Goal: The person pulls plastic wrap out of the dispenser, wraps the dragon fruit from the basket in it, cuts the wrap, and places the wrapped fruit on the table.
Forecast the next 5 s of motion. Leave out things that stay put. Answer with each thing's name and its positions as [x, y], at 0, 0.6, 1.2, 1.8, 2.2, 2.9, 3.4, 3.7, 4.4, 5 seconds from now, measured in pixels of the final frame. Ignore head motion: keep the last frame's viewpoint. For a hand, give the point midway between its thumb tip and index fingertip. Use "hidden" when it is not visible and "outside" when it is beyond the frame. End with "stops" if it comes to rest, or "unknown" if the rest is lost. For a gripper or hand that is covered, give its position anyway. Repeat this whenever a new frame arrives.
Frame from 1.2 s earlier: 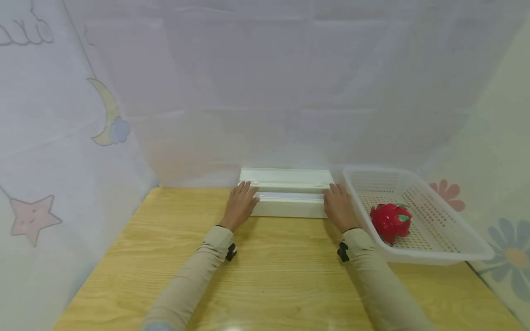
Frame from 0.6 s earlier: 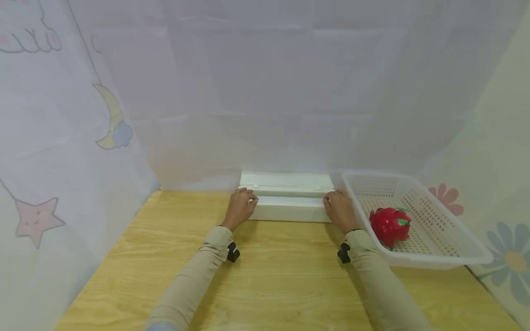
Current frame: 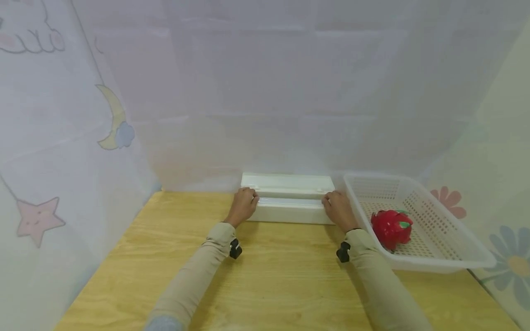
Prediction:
left hand: [263, 199] [264, 199] [264, 196] [263, 194] [262, 193] [261, 193] [261, 191] [261, 190] stops
right hand: [329, 201] [329, 201] [331, 197] [332, 196] [335, 196] [341, 196] [343, 194] [345, 194] [348, 193] [351, 192]

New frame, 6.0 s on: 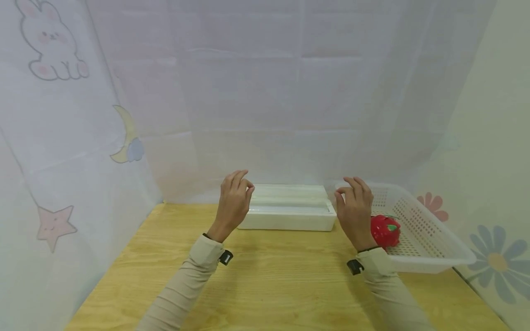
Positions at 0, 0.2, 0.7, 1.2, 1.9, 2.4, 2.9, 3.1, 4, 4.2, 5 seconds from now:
clear plastic wrap sheet: [292, 200] [292, 200] [293, 200] [294, 199] [293, 208] [291, 225] [292, 246] [290, 248] stops
left hand: [256, 189] [256, 188] [256, 187] [255, 187] [258, 210] [261, 240] [261, 270] [259, 274] [255, 284] [257, 284] [268, 272]
right hand: [345, 193] [346, 193] [348, 192] [351, 190] [348, 213] [338, 244] [334, 273] [334, 280] [337, 287] [336, 284] [344, 260]

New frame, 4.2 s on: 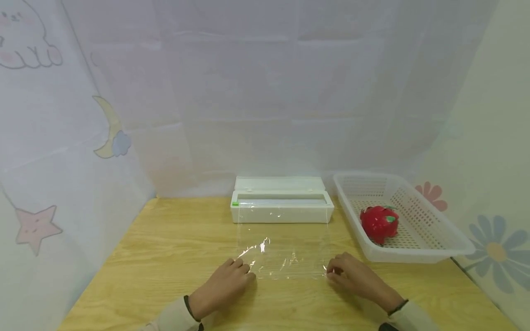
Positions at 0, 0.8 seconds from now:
left hand: [252, 281] [264, 269]
right hand: [333, 279] [341, 256]

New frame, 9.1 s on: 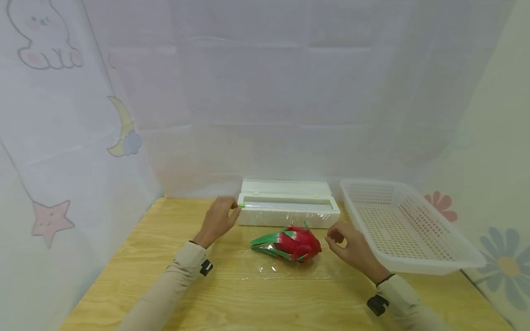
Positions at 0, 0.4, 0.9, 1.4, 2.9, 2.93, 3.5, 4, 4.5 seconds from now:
clear plastic wrap sheet: [288, 254] [288, 254] [290, 253] [290, 251] [290, 242] [290, 242] [291, 243] [294, 226] [297, 208]
red and green dragon fruit: [291, 244] [291, 244] [291, 244] [291, 244] [293, 246] [293, 246] [297, 251] [300, 226] [301, 204]
left hand: [245, 212] [262, 272] [262, 272] [262, 268] [270, 245] [270, 245] [269, 249] [266, 227] [269, 200]
right hand: [334, 240] [329, 269] [329, 280] [330, 275] [329, 265] [330, 265] [334, 269] [340, 243] [341, 217]

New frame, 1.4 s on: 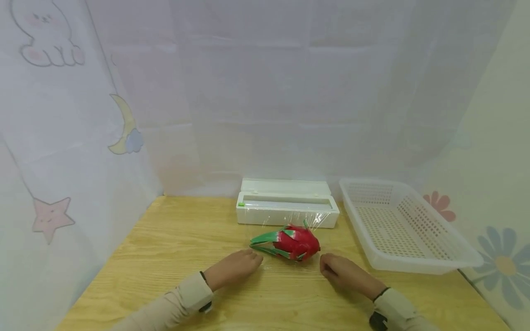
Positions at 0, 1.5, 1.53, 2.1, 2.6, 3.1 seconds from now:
clear plastic wrap sheet: [289, 249] [289, 240] [289, 240] [290, 241] [293, 225] [296, 207]
red and green dragon fruit: [291, 243] [292, 245] [292, 245] [296, 249] [299, 225] [300, 203]
left hand: [261, 266] [269, 243] [269, 243] [269, 247] [266, 225] [269, 198]
right hand: [329, 273] [328, 264] [328, 263] [332, 267] [338, 241] [340, 215]

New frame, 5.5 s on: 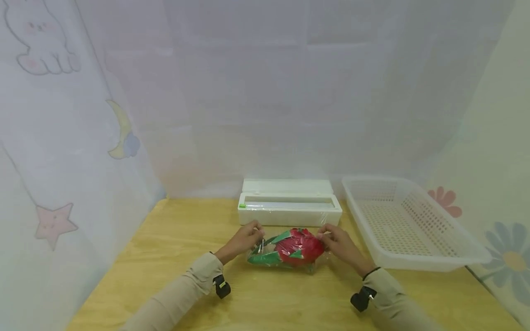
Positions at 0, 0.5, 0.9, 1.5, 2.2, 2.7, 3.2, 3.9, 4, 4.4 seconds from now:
clear plastic wrap sheet: [289, 242] [289, 241] [287, 241] [287, 240] [287, 239] [288, 236] [292, 223] [291, 190] [291, 185] [293, 176]
red and green dragon fruit: [293, 248] [289, 245] [288, 245] [288, 244] [287, 243] [289, 239] [294, 224] [293, 188] [293, 183] [295, 173]
left hand: [268, 234] [271, 237] [270, 239] [275, 248] [272, 250] [270, 246] [269, 227] [269, 192] [268, 187] [270, 174]
right hand: [324, 238] [319, 229] [316, 233] [310, 243] [312, 250] [314, 245] [320, 228] [323, 188] [322, 183] [322, 173]

